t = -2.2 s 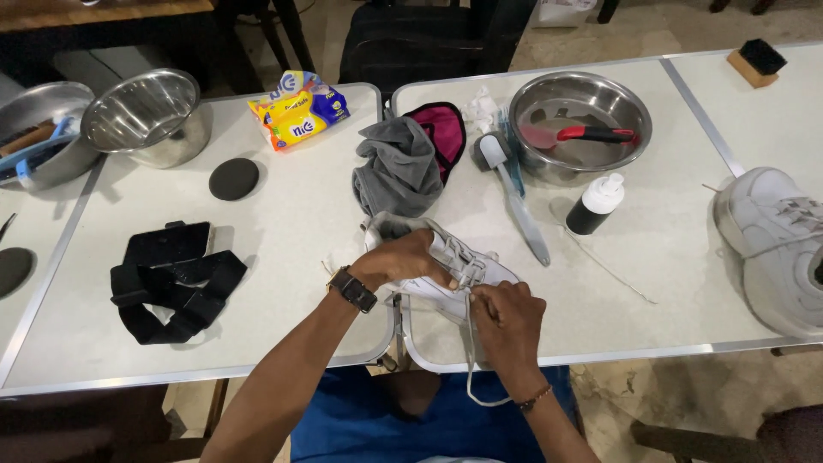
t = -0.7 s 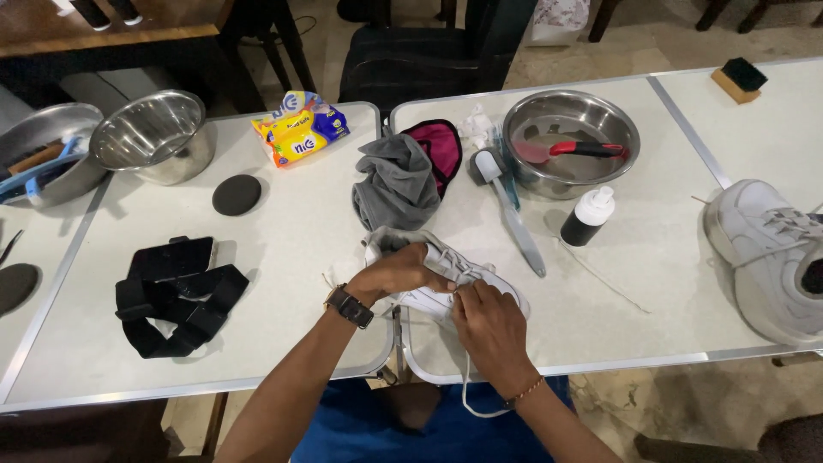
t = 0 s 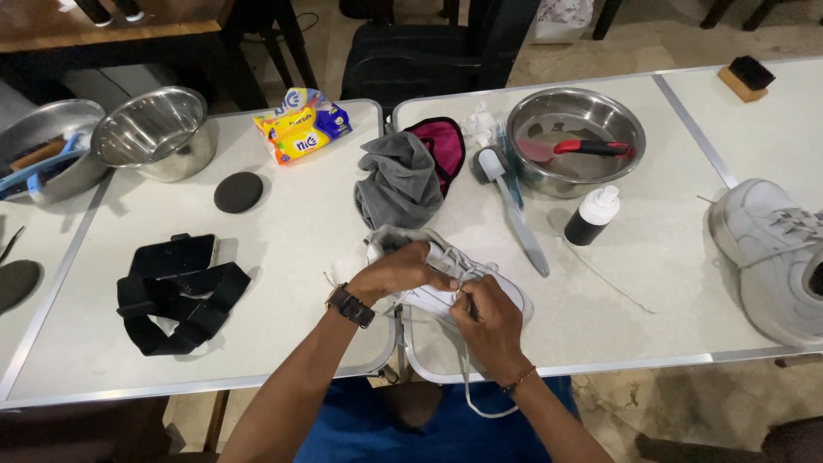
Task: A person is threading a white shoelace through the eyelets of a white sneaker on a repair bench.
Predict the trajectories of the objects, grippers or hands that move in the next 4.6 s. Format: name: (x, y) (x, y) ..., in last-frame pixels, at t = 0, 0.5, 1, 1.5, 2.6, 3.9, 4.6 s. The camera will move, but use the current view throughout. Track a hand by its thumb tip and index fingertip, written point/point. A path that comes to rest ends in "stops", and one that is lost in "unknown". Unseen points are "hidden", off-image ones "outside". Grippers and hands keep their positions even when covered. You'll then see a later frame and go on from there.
white shoelace: (462, 315) (464, 313) (459, 313) (461, 312) (429, 266) (415, 281) (451, 323)
left hand: (464, 285)/(429, 243) (459, 285)/(426, 252) (457, 291)/(454, 281) (458, 286)/(458, 286) (356, 216)/(352, 220) (372, 296)/(368, 298) (470, 315)/(466, 281)
right hand: (460, 293)/(461, 294) (460, 289)/(460, 286) (459, 285)/(459, 285) (467, 297)/(467, 280) (491, 316)/(507, 284) (476, 323)/(490, 286) (482, 337)/(474, 322)

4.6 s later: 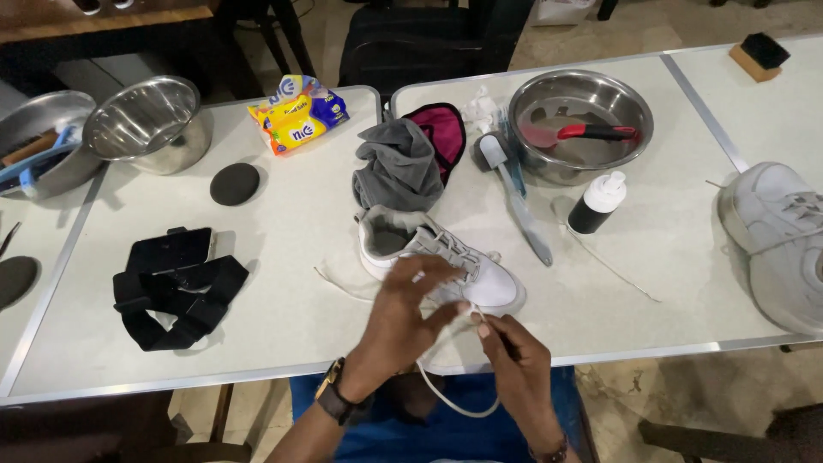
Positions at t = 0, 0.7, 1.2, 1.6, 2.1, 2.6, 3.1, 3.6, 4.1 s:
white shoelace: (450, 315) (430, 286) (430, 287) (453, 276) (462, 280) (463, 284) (457, 281) (449, 280) (447, 277)
left hand: (469, 306)/(465, 271) (450, 260)/(418, 257) (450, 256)/(419, 231) (450, 263)/(445, 210) (463, 269)/(460, 268) (457, 261)/(453, 266) (455, 262)/(452, 262) (451, 255)/(453, 253) (451, 257)/(451, 252)
right hand: (482, 328)/(474, 313) (466, 287)/(465, 282) (456, 277)/(458, 279) (457, 269)/(455, 271) (463, 276)/(463, 270) (458, 278)/(463, 272) (453, 278)/(461, 273) (455, 272)/(457, 275) (467, 267)/(468, 265)

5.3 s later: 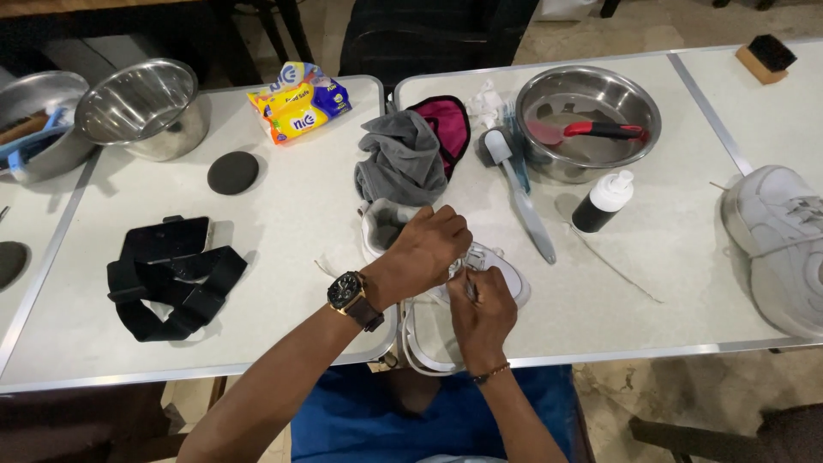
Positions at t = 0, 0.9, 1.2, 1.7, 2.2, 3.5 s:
left hand: (448, 247)/(456, 252) (454, 254)/(452, 253) (456, 245)/(455, 247) (452, 241)/(460, 242) (447, 251)/(451, 248) (469, 242)/(457, 243)

